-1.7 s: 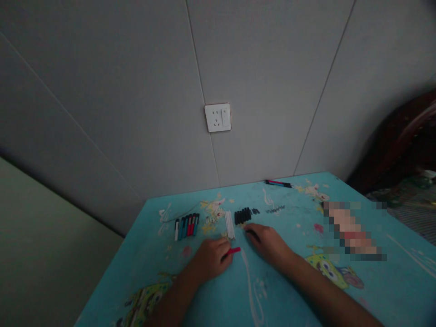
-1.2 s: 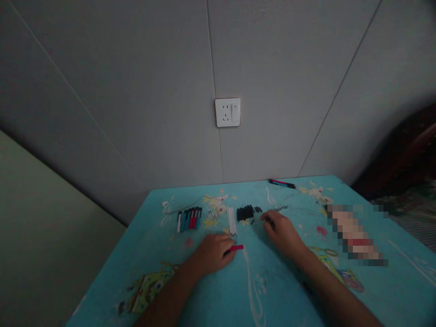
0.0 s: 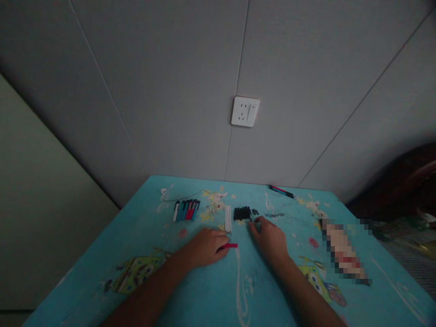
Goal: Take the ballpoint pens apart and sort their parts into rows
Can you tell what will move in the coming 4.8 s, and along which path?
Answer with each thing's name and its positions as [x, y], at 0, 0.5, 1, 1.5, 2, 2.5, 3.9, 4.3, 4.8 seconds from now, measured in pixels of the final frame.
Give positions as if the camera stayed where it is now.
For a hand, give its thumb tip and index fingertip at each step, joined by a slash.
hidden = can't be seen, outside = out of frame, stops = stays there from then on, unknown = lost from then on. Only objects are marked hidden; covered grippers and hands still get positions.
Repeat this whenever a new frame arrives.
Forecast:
red pen barrel: [230, 245] [230, 245] [230, 245] [229, 245] [228, 239] stops
small dark pen tip: [249, 221] [252, 219] [256, 214] [257, 213] hidden hidden hidden hidden hidden
left hand: [228, 249]/[224, 250] [228, 249]/[224, 250] [229, 249]/[225, 250] [228, 250]/[223, 250] [231, 242]/[237, 231] stops
right hand: [252, 223]/[257, 224] [254, 221]/[257, 224] [254, 213]/[257, 215] [261, 216]/[259, 209] [239, 223]/[236, 219] [233, 218]/[231, 214] [234, 221]/[231, 217] [233, 223]/[226, 215] [237, 219]/[233, 213]

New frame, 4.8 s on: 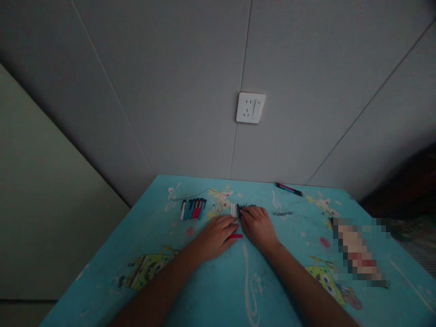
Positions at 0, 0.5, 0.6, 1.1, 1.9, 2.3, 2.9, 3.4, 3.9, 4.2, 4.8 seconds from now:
right hand: [244, 218]/[239, 212] [245, 217]/[241, 214] [243, 218]/[239, 212] [240, 219]/[236, 212] [241, 217]/[236, 212] [241, 218]/[235, 213] [242, 218]/[236, 214] [255, 214]/[250, 210] [250, 219]/[248, 211] [250, 217]/[247, 213] [256, 216]/[256, 211]

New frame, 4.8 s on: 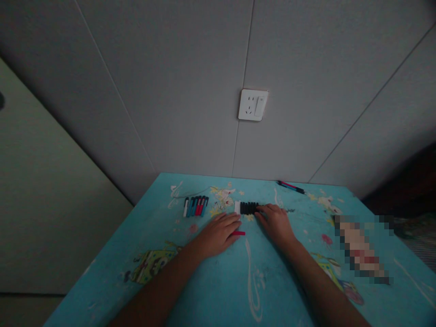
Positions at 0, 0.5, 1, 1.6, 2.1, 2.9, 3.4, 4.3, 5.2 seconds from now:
red pen barrel: [238, 233] [238, 234] [238, 233] [236, 232] [232, 217] [235, 223] [235, 222] [179, 199] [182, 202]
left hand: [240, 238]/[245, 224] [241, 238]/[245, 224] [241, 237]/[244, 224] [240, 234]/[243, 225] [231, 221]/[230, 211] [232, 226]/[235, 216] [232, 228]/[237, 217] [181, 198]/[180, 193] [186, 200]/[186, 196]
right hand: [258, 213]/[258, 209] [255, 214]/[252, 207] [246, 221]/[240, 214] [241, 233]/[235, 228] [243, 221]/[238, 220] [236, 231]/[231, 232] [236, 231]/[233, 234] [236, 233]/[228, 230] [226, 206]/[227, 208]

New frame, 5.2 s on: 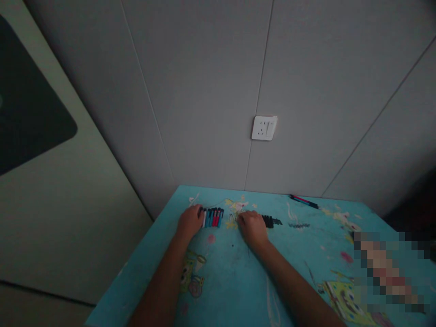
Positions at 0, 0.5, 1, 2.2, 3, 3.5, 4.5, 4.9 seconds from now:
left hand: [203, 211]/[203, 207] [204, 210]/[203, 206] [232, 224]/[234, 223] [237, 227]/[243, 222] [242, 237]/[252, 230] [236, 237]/[252, 234] [238, 237]/[247, 227] [240, 234]/[246, 220]
right hand: [240, 218]/[241, 220] [241, 219]/[240, 220] [246, 223]/[242, 220] [249, 238]/[246, 234] [257, 231]/[251, 226] [320, 218]/[317, 206] [316, 213]/[314, 211] [311, 209]/[307, 205]

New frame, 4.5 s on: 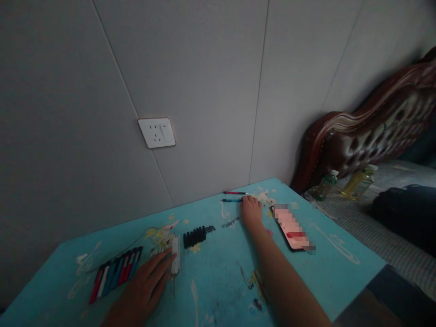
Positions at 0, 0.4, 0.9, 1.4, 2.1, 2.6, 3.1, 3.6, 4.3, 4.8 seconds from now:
blue ballpoint pen: [233, 201] [228, 195] [168, 280] [172, 282] [175, 285] [174, 277] [173, 278] [177, 278] [179, 282] [179, 278]
black pen grip section: hidden hidden [179, 277] [182, 276] [185, 277] [186, 269] [184, 269] [188, 270] stops
small pen tip cone: hidden hidden hidden hidden hidden [192, 264] [189, 262] [239, 210] [242, 214] [236, 219]
left hand: [165, 276]/[175, 256] [166, 270]/[171, 249] [166, 284]/[171, 271] [169, 289]/[176, 280] [174, 289]/[180, 285] [175, 285]/[180, 273] [172, 285]/[177, 277] [174, 287]/[179, 279] [175, 289]/[181, 280] [175, 287]/[182, 274]
right hand: [244, 202]/[243, 200] [238, 201]/[235, 197] [184, 275]/[181, 280] [188, 272]/[189, 274] [189, 272]/[188, 267] [192, 257]/[193, 268] [191, 264]/[187, 263] [240, 212]/[239, 210] [245, 215]/[242, 211] [236, 216]/[234, 210]

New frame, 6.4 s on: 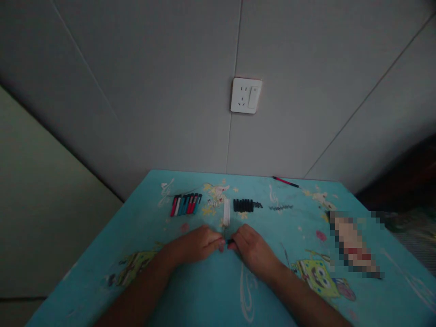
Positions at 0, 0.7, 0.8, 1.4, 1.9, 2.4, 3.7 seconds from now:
blue ballpoint pen: [225, 242] [226, 235] [226, 236] [226, 233] [227, 232] hidden hidden
black pen grip section: [231, 242] [235, 234] [235, 235] [235, 233] [234, 231] [235, 230] [251, 219]
left hand: [224, 242]/[222, 251] [224, 240]/[220, 239] [224, 240]/[221, 239] [224, 239]/[222, 236] [224, 237]/[232, 227] [222, 234]/[229, 227] [217, 223]/[222, 217]
right hand: [229, 245]/[231, 245] [235, 239]/[232, 233] [234, 240]/[232, 232] [235, 238]/[231, 229] [237, 234]/[230, 231] [239, 234]/[235, 229] [252, 222]/[248, 218]

